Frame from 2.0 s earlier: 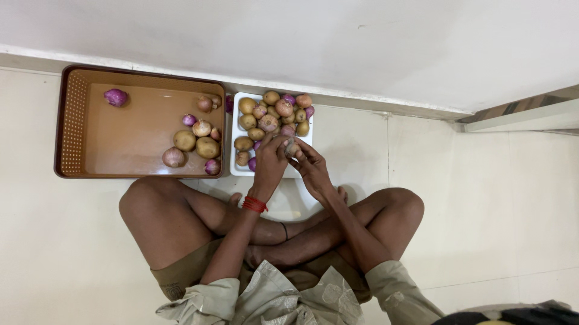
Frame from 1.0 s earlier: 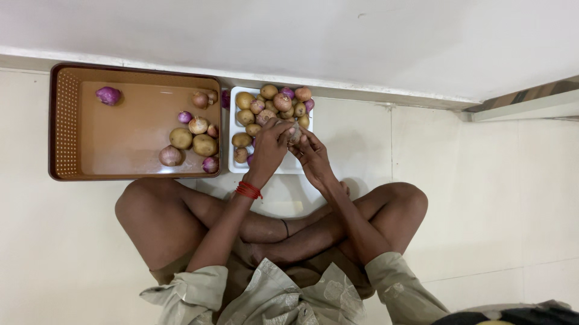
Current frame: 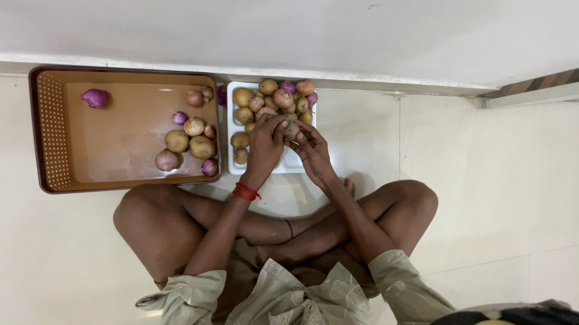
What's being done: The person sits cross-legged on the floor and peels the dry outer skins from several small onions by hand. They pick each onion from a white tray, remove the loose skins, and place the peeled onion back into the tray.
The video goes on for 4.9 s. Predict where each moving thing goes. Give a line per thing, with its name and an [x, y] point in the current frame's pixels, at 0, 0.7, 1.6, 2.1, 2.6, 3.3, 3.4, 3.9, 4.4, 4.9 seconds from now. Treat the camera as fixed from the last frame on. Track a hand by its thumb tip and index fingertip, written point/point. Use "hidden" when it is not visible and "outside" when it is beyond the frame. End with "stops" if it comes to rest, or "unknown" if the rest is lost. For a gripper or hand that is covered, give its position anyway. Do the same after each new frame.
small brown onion: [292, 132] [302, 131] [302, 134] [301, 133] [304, 133] [300, 136] [298, 137] [298, 136] [301, 137] [304, 131]
small gray scrub pad: [287, 125] [293, 126] [298, 130] [297, 130] [298, 130] [291, 134] [288, 132] [291, 134] [298, 133] [294, 137]
left hand: [283, 123]/[288, 114] [290, 140]/[302, 126] [289, 146]/[303, 132] [291, 142]/[302, 130] [294, 146]/[306, 133] [285, 138]/[295, 125] [284, 136]/[292, 125] [284, 140]/[294, 126] [295, 142]/[302, 132] [289, 136]/[291, 124]
right hand: [300, 134]/[294, 123] [306, 133]/[303, 120] [302, 138]/[299, 124] [304, 136]/[299, 125] [311, 133]/[300, 123] [309, 136]/[300, 126] [307, 139]/[298, 128] [301, 140]/[299, 124] [304, 139]/[301, 125] [315, 134]/[305, 122]

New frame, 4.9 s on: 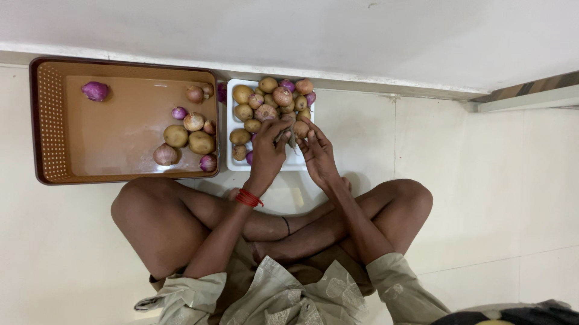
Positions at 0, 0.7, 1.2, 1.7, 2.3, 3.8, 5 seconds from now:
left hand: [287, 134]/[290, 121] [291, 145]/[304, 132] [293, 149]/[306, 136] [290, 149]/[303, 137] [287, 136]/[295, 125] [289, 147]/[303, 133] [284, 134]/[290, 123]
right hand: [313, 132]/[303, 119] [310, 133]/[299, 123] [305, 135]/[299, 123] [300, 140]/[299, 122] [296, 140]/[296, 123] [300, 139]/[298, 122] [294, 143]/[296, 123]

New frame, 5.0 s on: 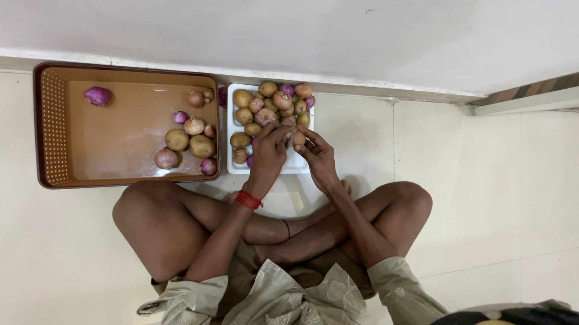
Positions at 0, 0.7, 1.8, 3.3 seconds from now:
small gray scrub pad: [290, 136] [301, 142] [292, 135] [293, 136]
left hand: [286, 138]/[292, 128] [294, 156]/[307, 144] [284, 143]/[294, 125] [291, 151]/[302, 137]
right hand: [296, 147]/[298, 128] [301, 145]/[303, 127] [307, 138]/[299, 128] [302, 142]/[297, 131]

